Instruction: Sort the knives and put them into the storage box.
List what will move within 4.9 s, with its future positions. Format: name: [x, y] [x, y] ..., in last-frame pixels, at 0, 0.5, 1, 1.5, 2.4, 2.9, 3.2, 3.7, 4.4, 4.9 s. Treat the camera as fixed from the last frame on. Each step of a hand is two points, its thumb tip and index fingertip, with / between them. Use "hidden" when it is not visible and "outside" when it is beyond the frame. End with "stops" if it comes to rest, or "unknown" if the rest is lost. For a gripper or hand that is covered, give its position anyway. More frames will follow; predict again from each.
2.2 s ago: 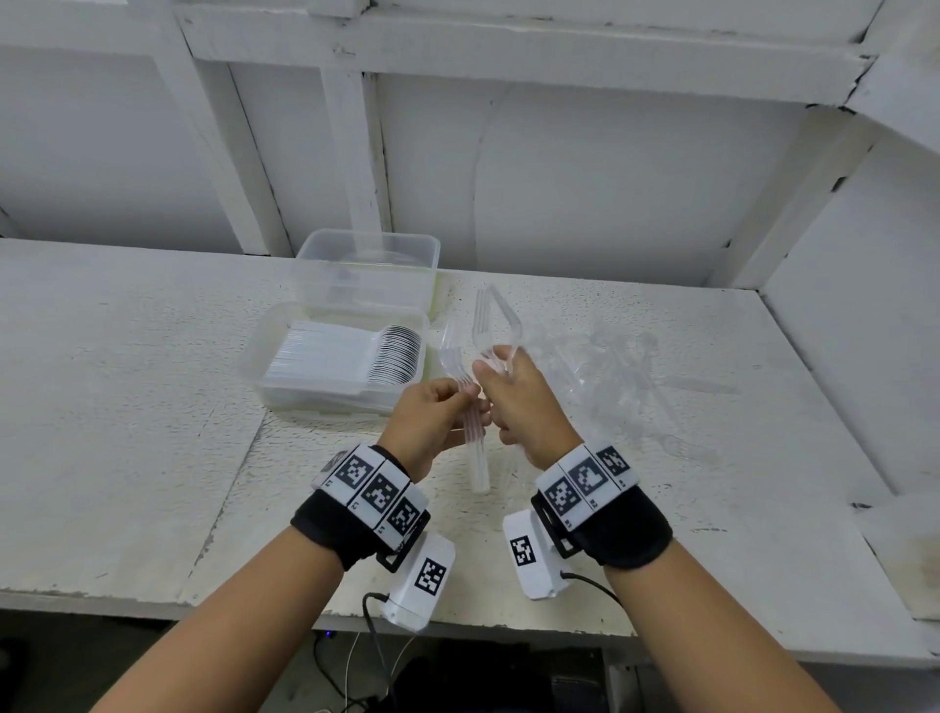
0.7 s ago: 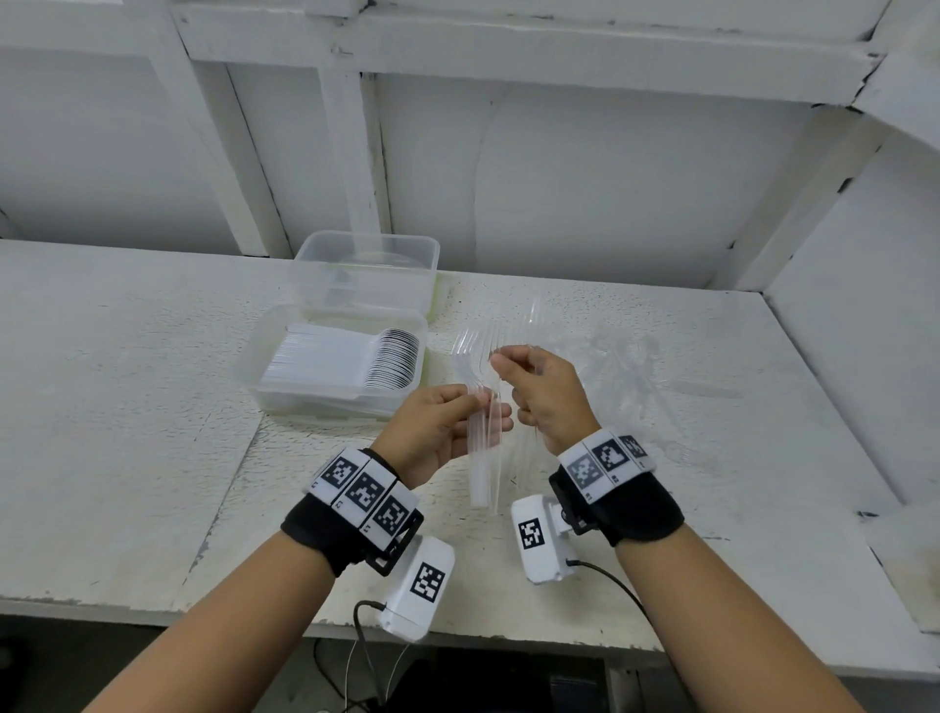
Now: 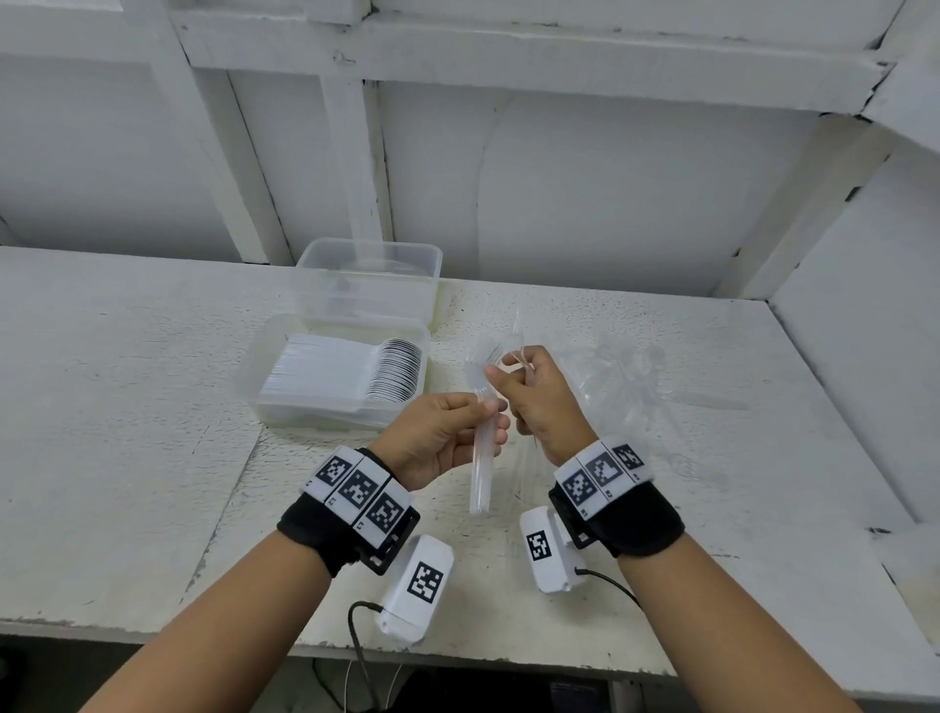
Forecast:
bunch of clear plastic forks: [485, 419] [469, 379] [455, 359] [415, 303] [343, 268] [343, 281] [348, 281] hidden hidden hidden
left hand: [496, 402]/[509, 407] [482, 370]/[484, 371] [465, 349]/[475, 354] [432, 303]/[437, 308] [298, 271]/[295, 279] [300, 272]/[301, 277] [302, 267]/[298, 275] [362, 239]/[371, 243] [543, 411]/[539, 393] [498, 420]/[496, 426]
right hand: [485, 356]/[500, 356] [490, 359]/[483, 350] [493, 318]/[455, 322] [432, 330]/[437, 299] [391, 262]/[384, 259] [395, 277]/[388, 279] [395, 266]/[388, 271] [466, 289]/[452, 286] [597, 434]/[581, 421] [581, 417]/[565, 409]

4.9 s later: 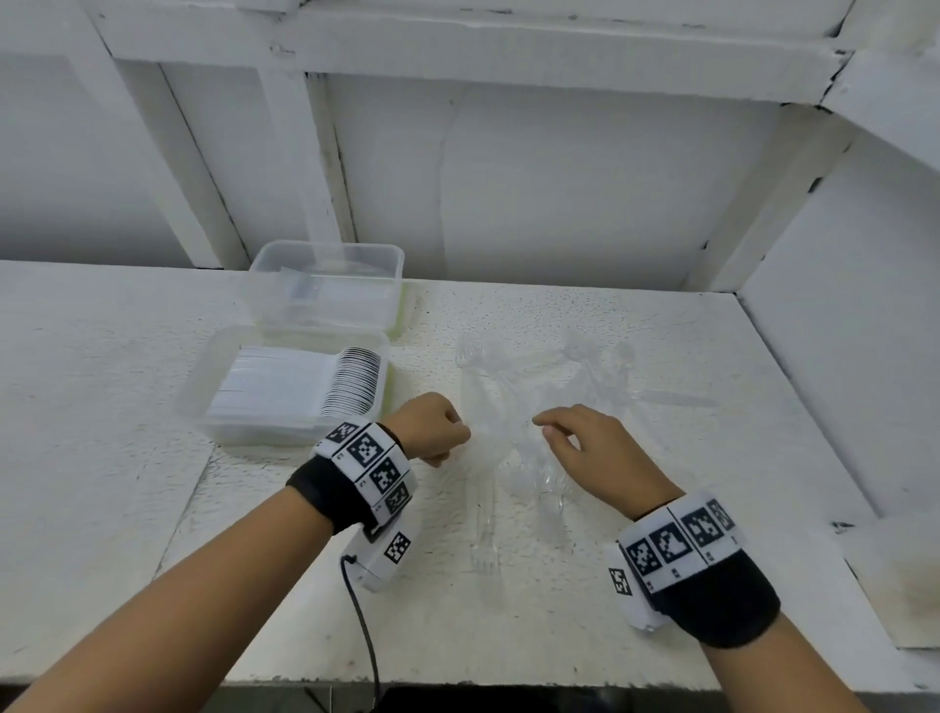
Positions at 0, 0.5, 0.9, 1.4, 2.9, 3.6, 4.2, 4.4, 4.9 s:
bunch of clear plastic forks: hidden hidden hidden hidden hidden [416, 380] [490, 382] [479, 382] [429, 375]
few clear plastic forks: hidden hidden hidden hidden [554, 357] [564, 350] [573, 343] [569, 343] [549, 334]
left hand: [461, 429]/[459, 436] [379, 444]/[386, 452] [362, 479]/[374, 464] [393, 456]/[399, 449] [448, 422]/[452, 431] [425, 405]/[414, 420] [492, 406]/[476, 408] [476, 410]/[460, 409] [439, 383]/[439, 383]
right hand: [544, 425]/[529, 415] [454, 366]/[456, 360] [472, 388]/[471, 393] [475, 408]/[482, 408] [537, 359]/[537, 363] [479, 364]/[493, 374] [559, 357]/[552, 351] [552, 366]/[549, 362] [484, 379]/[506, 378]

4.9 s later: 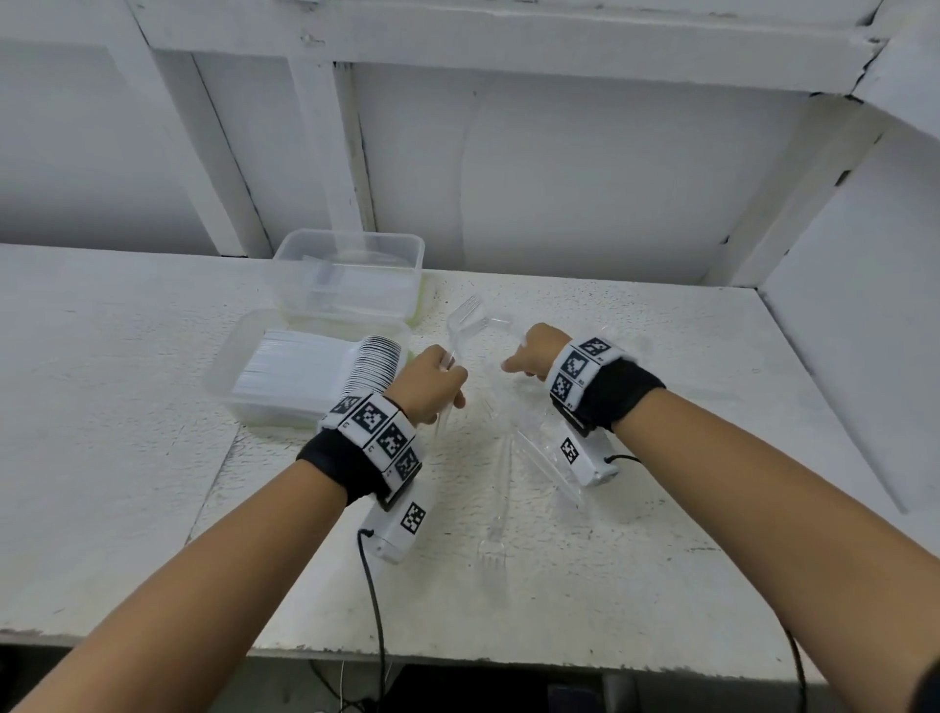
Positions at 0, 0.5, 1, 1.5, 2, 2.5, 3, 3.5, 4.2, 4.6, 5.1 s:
bunch of clear plastic forks: [449, 360] [427, 358] [419, 371] [395, 373] [373, 371] [396, 382] [404, 389] [425, 416] [424, 410] [428, 407] [436, 390]
few clear plastic forks: [570, 322] [549, 312] [527, 301] [580, 361] [552, 358] [454, 405] [507, 364] [491, 369] [491, 364] stops
left hand: [459, 368]/[459, 369] [435, 371]/[438, 390] [436, 358]/[436, 367] [414, 355]/[424, 379] [403, 395]/[392, 407] [420, 402]/[418, 399] [421, 381]/[434, 399] [433, 381]/[466, 398] [425, 374]/[464, 401] [431, 371]/[459, 413] [456, 387]/[458, 413]
right hand: [502, 367]/[525, 366] [496, 380]/[512, 378] [514, 291]/[513, 298] [553, 325]/[559, 330] [530, 369]/[531, 363] [438, 440]/[440, 411] [471, 354]/[471, 364] [455, 346]/[453, 353] [455, 348]/[456, 361] [457, 346]/[465, 355] [465, 337]/[465, 362]

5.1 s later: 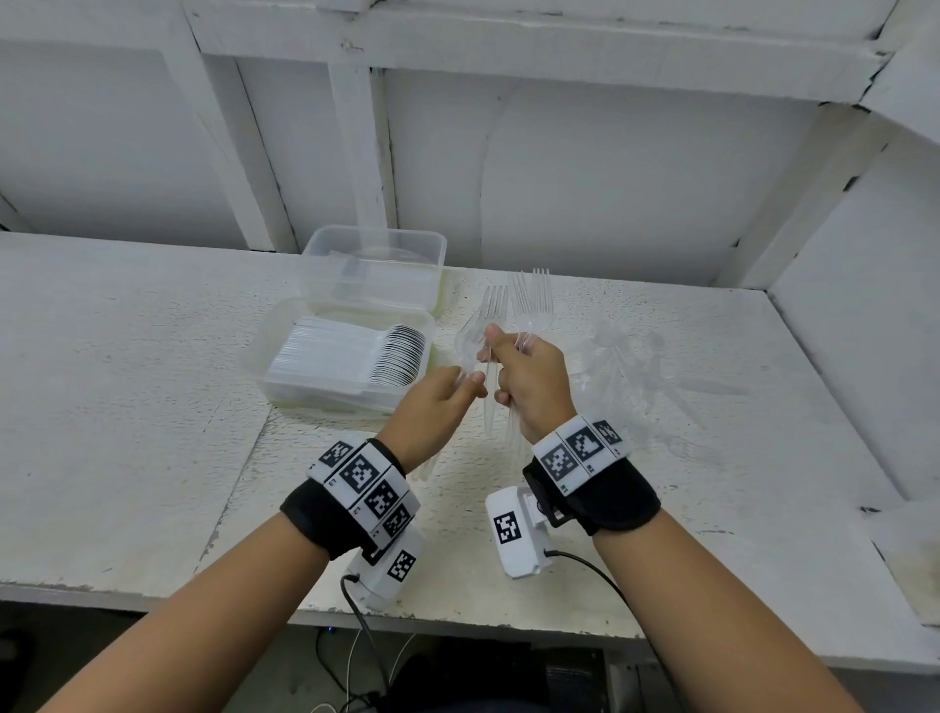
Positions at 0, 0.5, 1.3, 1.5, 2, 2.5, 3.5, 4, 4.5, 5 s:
bunch of clear plastic forks: [463, 372] [444, 369] [439, 391] [438, 391] [450, 387] [462, 397] [473, 367] [443, 307] [403, 304] [410, 294]
few clear plastic forks: [519, 347] [522, 351] [518, 368] [506, 372] [492, 376] hidden hidden hidden hidden hidden
left hand: [482, 369]/[482, 395] [463, 351]/[462, 381] [457, 371]/[468, 390] [455, 374]/[466, 385] [463, 371]/[474, 384] [474, 366]/[492, 386] [497, 349]/[513, 367] [462, 288]/[467, 302] [449, 312]/[422, 312] [419, 307]/[380, 303]
right hand: [490, 323]/[491, 346] [484, 339]/[487, 338] [502, 345]/[502, 361] [498, 350]/[483, 364] [488, 348]/[481, 357] [474, 348]/[480, 349] [460, 281]/[479, 291] [451, 216]/[459, 193] [442, 289]/[418, 267] [443, 285]/[431, 270]

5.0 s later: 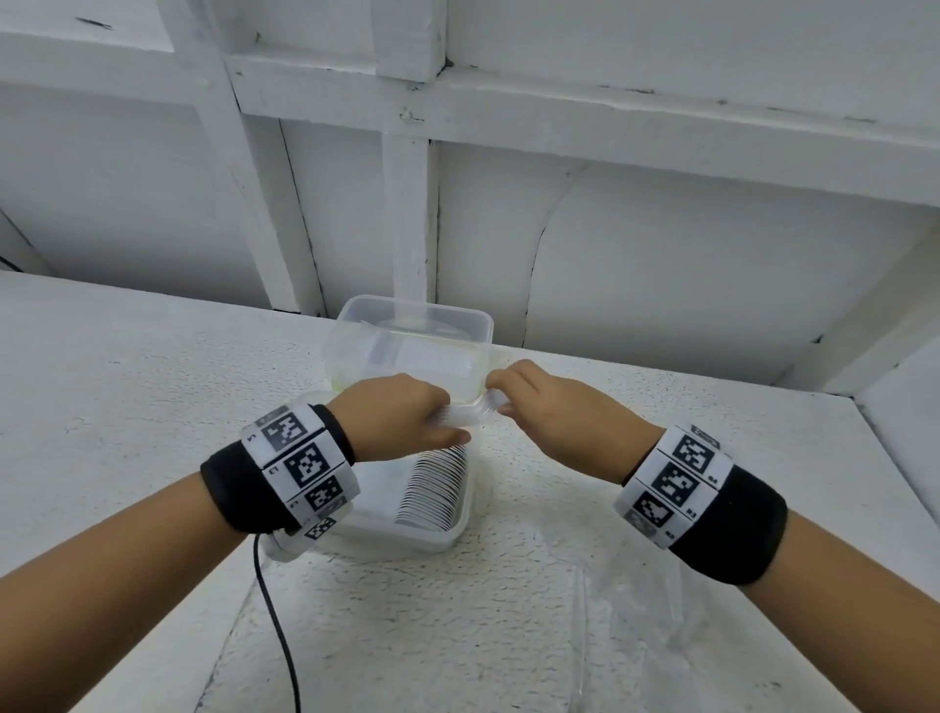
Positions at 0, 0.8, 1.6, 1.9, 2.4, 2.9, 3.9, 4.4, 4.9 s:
bunch of clear plastic forks: [458, 413] [391, 333] [382, 346] [384, 345] hidden hidden hidden hidden hidden
clear plastic fork: [579, 639] [579, 639] [579, 639] [579, 639] [579, 639] [579, 639] [512, 529] [537, 496] hidden
few clear plastic forks: hidden hidden hidden hidden hidden hidden hidden [647, 631] [728, 588]
left hand: [468, 428]/[423, 425] [337, 319]/[327, 330] [329, 343]/[326, 357] [334, 333]/[322, 351] [456, 381]/[470, 379] [589, 615]/[557, 617] [509, 521]/[509, 537] [535, 512]/[555, 493] [562, 550]/[585, 547]
right hand: [500, 405]/[484, 381] [455, 335]/[441, 328] [419, 366]/[425, 364] [427, 343]/[426, 343] [545, 469]/[530, 449] [635, 631]/[617, 593] [602, 589]/[624, 620] [632, 589]/[598, 560] [736, 579]/[713, 568]

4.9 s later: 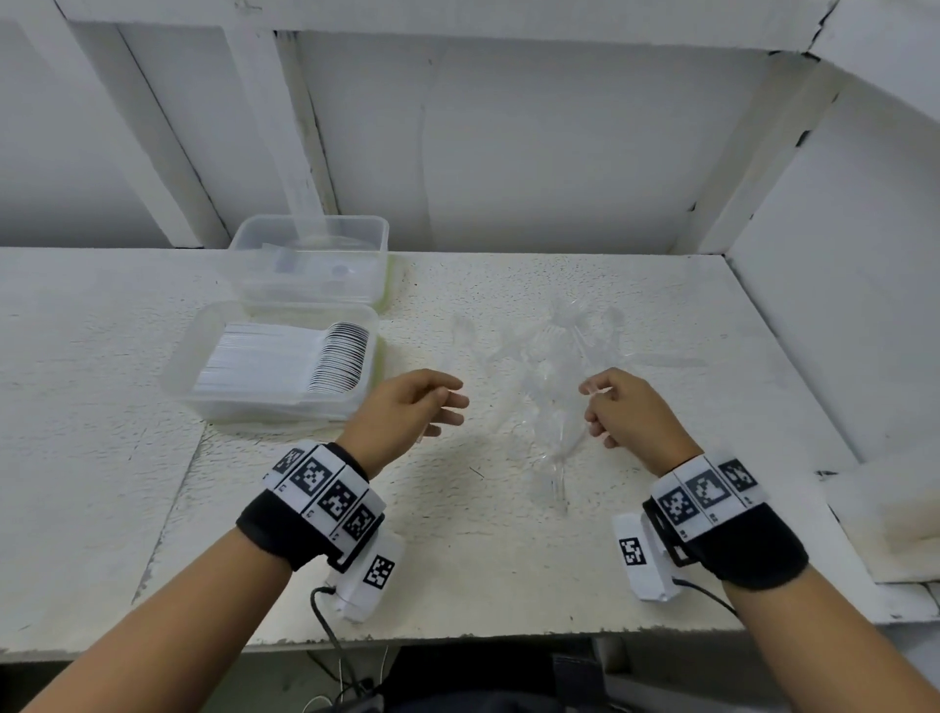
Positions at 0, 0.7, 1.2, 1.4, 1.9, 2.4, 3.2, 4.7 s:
clear plastic fork: hidden [476, 364] [479, 397] [480, 411] [483, 446] [443, 382] [372, 316] [446, 398]
few clear plastic forks: [590, 400] [623, 396] [647, 399] [647, 398] [622, 409] [593, 398] [518, 395] [581, 407]
left hand: [443, 386]/[462, 381] [465, 386]/[469, 390] [550, 482]/[499, 474] [535, 485]/[509, 485] [459, 437]/[454, 449] [415, 380]/[406, 387] [392, 331]/[391, 354] [443, 411]/[415, 435]
right hand: [595, 391]/[579, 388] [598, 370]/[586, 381] [642, 417]/[614, 394] [628, 417]/[621, 388] [605, 411]/[593, 419] [586, 405]/[574, 413] [503, 408]/[511, 401] [567, 372]/[554, 383]

